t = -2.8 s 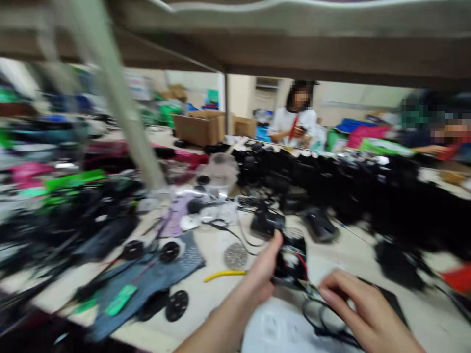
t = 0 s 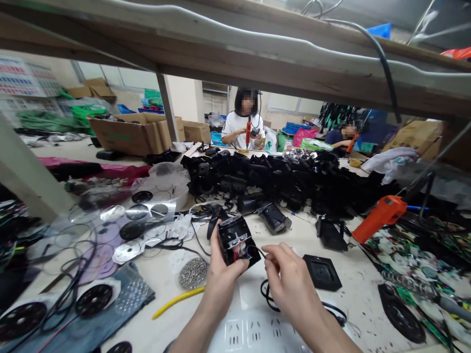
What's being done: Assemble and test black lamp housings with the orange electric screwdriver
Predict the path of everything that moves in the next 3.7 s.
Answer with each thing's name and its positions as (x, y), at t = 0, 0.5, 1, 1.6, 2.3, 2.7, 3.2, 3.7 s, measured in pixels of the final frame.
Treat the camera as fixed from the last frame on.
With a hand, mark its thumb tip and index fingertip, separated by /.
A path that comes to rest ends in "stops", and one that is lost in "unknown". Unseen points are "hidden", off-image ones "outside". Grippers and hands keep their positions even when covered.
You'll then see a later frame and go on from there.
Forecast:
open black lamp housing with wiring: (237, 242) (235, 243) (232, 242) (233, 243) (233, 243) (235, 244) (236, 248) (254, 265)
black power cord with plug: (272, 294) (269, 293) (331, 315) (274, 302) (329, 312) (326, 311) (330, 317) (334, 333)
left hand: (247, 257)/(220, 222) (246, 255)/(215, 223) (244, 252)/(212, 223) (242, 256)/(213, 223) (242, 260)/(223, 229) (240, 258)/(228, 232) (240, 262)/(230, 233) (260, 274)/(252, 257)
right hand: (272, 260)/(259, 253) (261, 258)/(259, 260) (266, 259)/(250, 250) (256, 261)/(252, 261) (259, 265)/(249, 271) (259, 265)/(251, 256) (258, 270)/(248, 276) (266, 305)/(264, 290)

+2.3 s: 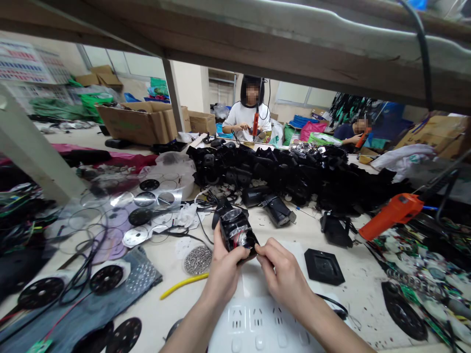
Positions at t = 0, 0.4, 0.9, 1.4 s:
open black lamp housing with wiring: (238, 233) (240, 234) (241, 239) (258, 255)
black power cord with plug: (333, 305) (330, 304) (333, 310) (337, 325)
left hand: (247, 250)/(228, 219) (245, 248)/(233, 222) (245, 252)/(235, 224) (264, 264)/(256, 248)
right hand: (263, 255)/(252, 261) (263, 256)/(256, 247) (262, 260)/(252, 265) (269, 294)/(267, 280)

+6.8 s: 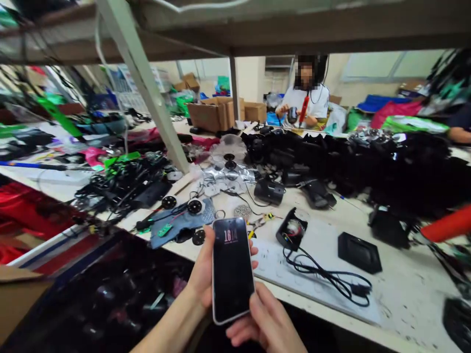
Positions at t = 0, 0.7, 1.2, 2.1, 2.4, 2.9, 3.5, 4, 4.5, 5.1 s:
smartphone in a pale case: (233, 270) (233, 264) (233, 266) (235, 269) (233, 273) (237, 302) (234, 299) (228, 287) (225, 282) (225, 283)
left hand: (207, 226)/(247, 234) (209, 229)/(248, 239) (212, 226)/(249, 240) (215, 229)/(251, 243) (214, 231)/(251, 247) (229, 250)/(259, 266) (224, 249)/(259, 269) (214, 239)/(247, 259) (209, 235)/(246, 256) (207, 237)/(244, 257)
right hand: (251, 290)/(235, 288) (231, 280)/(235, 282) (264, 287)/(260, 273) (260, 299)/(251, 275) (252, 309)/(243, 284) (253, 277)/(245, 252) (262, 280)/(253, 255) (242, 310)/(235, 289) (240, 306)/(233, 287) (237, 313)/(227, 293)

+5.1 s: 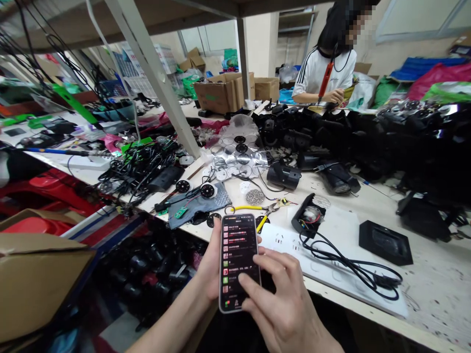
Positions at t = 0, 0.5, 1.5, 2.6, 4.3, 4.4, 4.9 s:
right hand: (253, 292)/(243, 274) (255, 274)/(244, 255) (250, 288)/(239, 271) (245, 292)/(240, 275) (268, 297)/(256, 271) (258, 274)/(251, 250) (249, 268)/(243, 244)

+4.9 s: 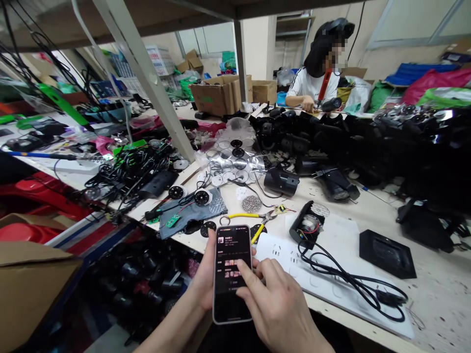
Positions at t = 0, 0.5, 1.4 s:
right hand: (244, 287)/(238, 259) (249, 309)/(243, 285) (248, 320)/(240, 306)

